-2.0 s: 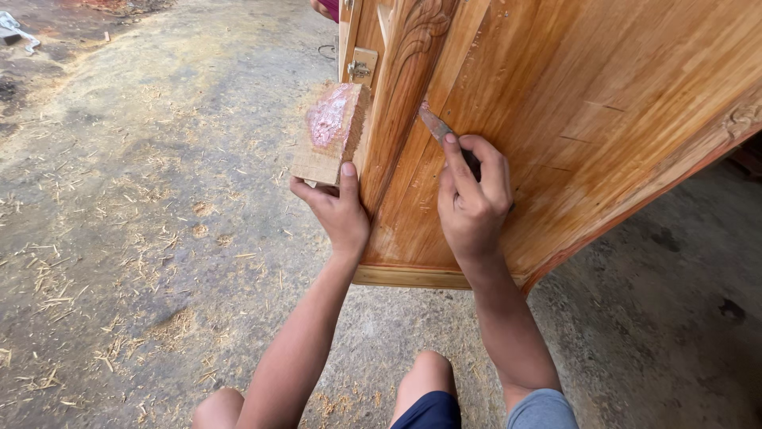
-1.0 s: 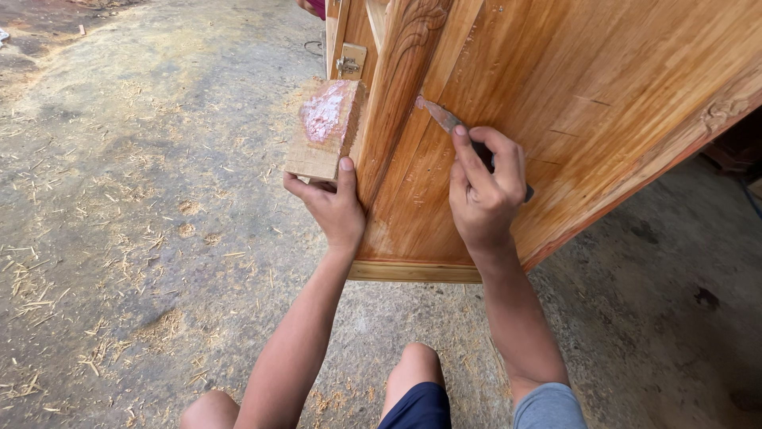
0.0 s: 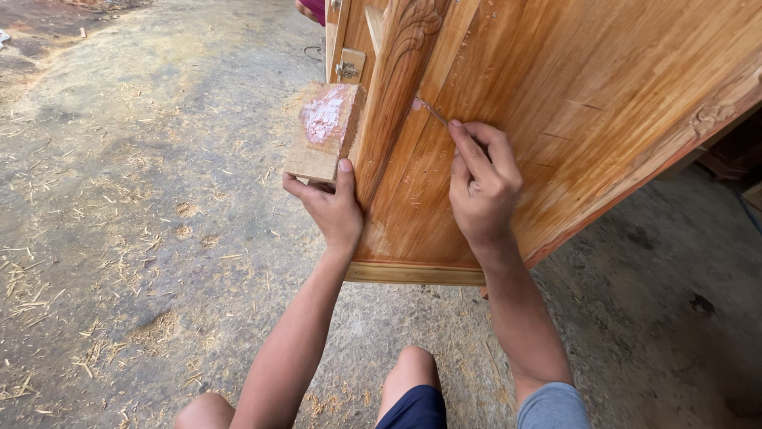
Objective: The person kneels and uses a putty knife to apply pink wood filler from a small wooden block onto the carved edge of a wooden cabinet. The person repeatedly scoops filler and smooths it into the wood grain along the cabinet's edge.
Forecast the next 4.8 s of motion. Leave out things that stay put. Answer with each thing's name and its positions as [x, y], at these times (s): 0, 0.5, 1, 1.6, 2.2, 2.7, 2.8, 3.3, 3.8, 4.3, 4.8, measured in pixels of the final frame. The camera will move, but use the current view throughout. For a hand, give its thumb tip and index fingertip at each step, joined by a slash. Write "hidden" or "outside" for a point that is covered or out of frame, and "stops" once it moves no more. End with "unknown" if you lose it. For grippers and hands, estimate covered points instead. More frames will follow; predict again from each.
wooden block with pink filler: [324, 132] [323, 132] [322, 133] [323, 135] [322, 134] [321, 134] [320, 134] [319, 133] [321, 133] [277, 167] [317, 163]
metal putty knife: [466, 139] [455, 142] [487, 125] [480, 118] [480, 124] [480, 130] [478, 134] [483, 127] [479, 144] [467, 184] [463, 190]
left hand: [344, 162]/[294, 159] [341, 162]/[290, 159] [343, 162]/[293, 160] [343, 163]/[291, 160] [342, 162]/[292, 159] [341, 164]/[289, 161] [340, 163]/[290, 161] [340, 163]/[288, 161] [340, 162]/[288, 160] [301, 195]/[248, 191] [344, 226]/[249, 205]
right hand: [464, 142]/[453, 122] [435, 145]/[429, 125] [470, 130]/[453, 114] [464, 126]/[444, 99] [476, 127]/[455, 102] [466, 139]/[446, 111] [464, 144]/[447, 119] [465, 127]/[452, 109] [465, 135]/[451, 126] [472, 185]/[471, 168] [463, 193]/[468, 177]

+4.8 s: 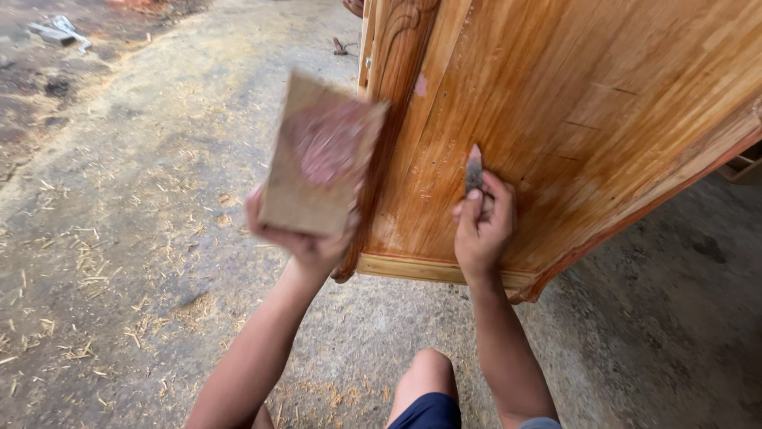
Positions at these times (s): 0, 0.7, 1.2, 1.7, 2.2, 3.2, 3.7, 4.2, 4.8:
wooden block with pink filler: [323, 155] [430, 71] [430, 74] [347, 50] [357, 50] [351, 52] stops
metal putty knife: [474, 187] [480, 149] [463, 156] [462, 144] [464, 137] [482, 136] [487, 133] [453, 154] [443, 153]
left hand: [347, 217]/[257, 192] [435, 137]/[365, 122] [436, 136]/[372, 122] [387, 113]/[297, 97] [392, 111]/[304, 90] [390, 112]/[298, 91] stops
right hand: [474, 190]/[480, 174] [490, 165]/[490, 136] [467, 165]/[468, 137] [462, 163]/[462, 136] [465, 149]/[457, 124] [477, 141]/[461, 114] [478, 144]/[465, 112] [443, 166]/[439, 141] [434, 164]/[432, 133]

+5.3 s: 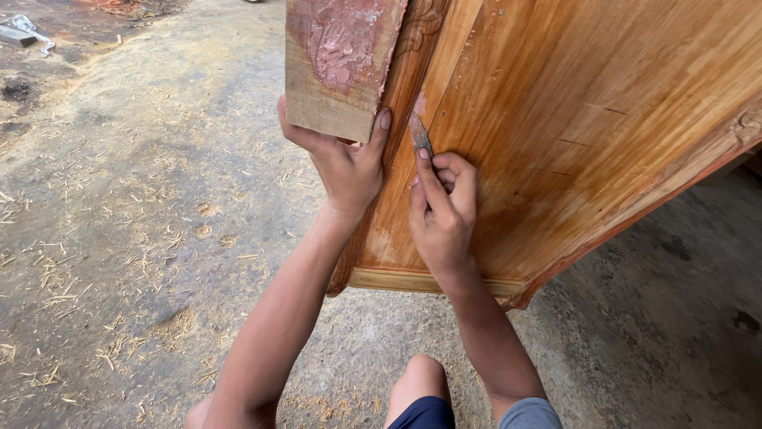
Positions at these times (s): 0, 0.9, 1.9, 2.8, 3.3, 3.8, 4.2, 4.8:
metal putty knife: [430, 166] [426, 151] [477, 155] [472, 154] [473, 149] [471, 146] [479, 146] [477, 148]
right hand: [421, 177]/[419, 151] [429, 171]/[430, 141] [466, 162]/[457, 137] [459, 158]/[449, 134] [461, 156]/[452, 131] [453, 154]/[450, 130] [479, 161]/[467, 130] [457, 148]/[452, 126]

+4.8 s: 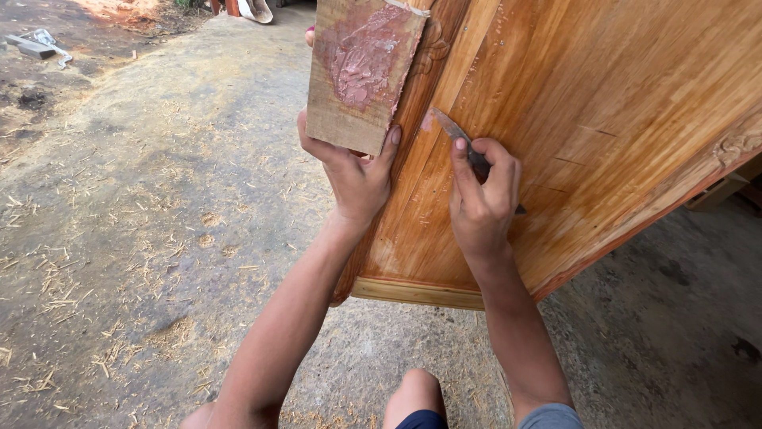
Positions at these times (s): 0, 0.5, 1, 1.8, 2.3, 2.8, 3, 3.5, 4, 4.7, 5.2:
metal putty knife: [477, 160] [503, 149] [503, 139] [485, 170] [483, 165] [487, 173] [484, 171] [479, 172] [478, 170] [494, 163] [493, 162]
right hand: [458, 160]/[454, 139] [479, 148]/[466, 125] [484, 146]/[470, 126] [473, 173]/[456, 149] [470, 171]/[453, 151] [473, 177]/[459, 153] [465, 173]/[453, 152] [458, 171]/[448, 150] [460, 173]/[447, 152] [478, 164]/[466, 144] [474, 164]/[461, 147]

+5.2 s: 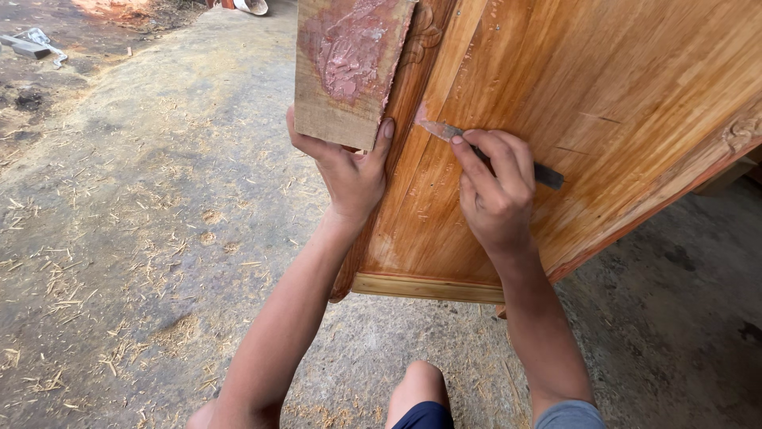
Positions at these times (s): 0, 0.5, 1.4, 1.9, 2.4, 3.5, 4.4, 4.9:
wooden block with pink filler: [350, 68] [351, 69] [347, 69] [347, 68] [345, 60] [248, 321] [238, 360] [268, 323]
metal putty knife: [489, 153] [497, 149] [501, 138] [511, 133] [446, 253] [416, 328] [366, 345] [378, 307]
left hand: [387, 126]/[294, 107] [386, 126]/[292, 108] [384, 126]/[291, 108] [385, 125]/[291, 107] [383, 121]/[292, 102] [247, 351]/[240, 342] [238, 387]/[206, 371] [269, 360]/[227, 324]
right hand: [470, 155]/[456, 138] [474, 146]/[462, 128] [474, 139]/[460, 121] [476, 130]/[463, 122] [434, 247]/[427, 239] [409, 320]/[397, 308] [364, 357]/[364, 339] [366, 324]/[364, 296]

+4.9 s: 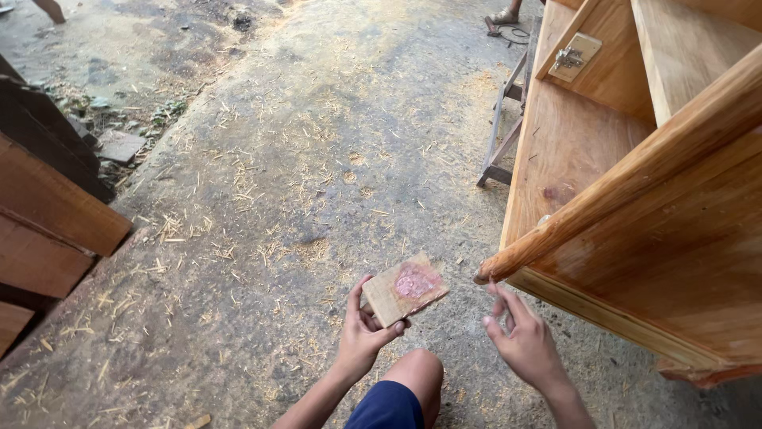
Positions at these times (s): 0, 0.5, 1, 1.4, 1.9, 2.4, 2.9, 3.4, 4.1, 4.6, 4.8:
wooden block with pink filler: [405, 291] [421, 306] [422, 308] [407, 302] [407, 306] [409, 308] [413, 308] stops
metal putty knife: [505, 310] [513, 316] [505, 330] [489, 342] [491, 345] [491, 347] [494, 349] [481, 359] [462, 370] [476, 365] [484, 357]
left hand: [402, 326]/[368, 277] [415, 348]/[386, 289] [414, 351]/[382, 289] [406, 345]/[369, 295] [407, 349]/[369, 299] [410, 351]/[372, 302] [413, 354]/[375, 302] stops
right hand: [489, 322]/[492, 293] [494, 322]/[497, 294] [481, 336]/[489, 304] [485, 349]/[488, 330] [486, 350]/[488, 330] [486, 353]/[489, 334] [488, 353]/[492, 334] [474, 362]/[479, 343] [461, 378]/[461, 358] [468, 370]/[471, 353] [478, 361]/[482, 344]

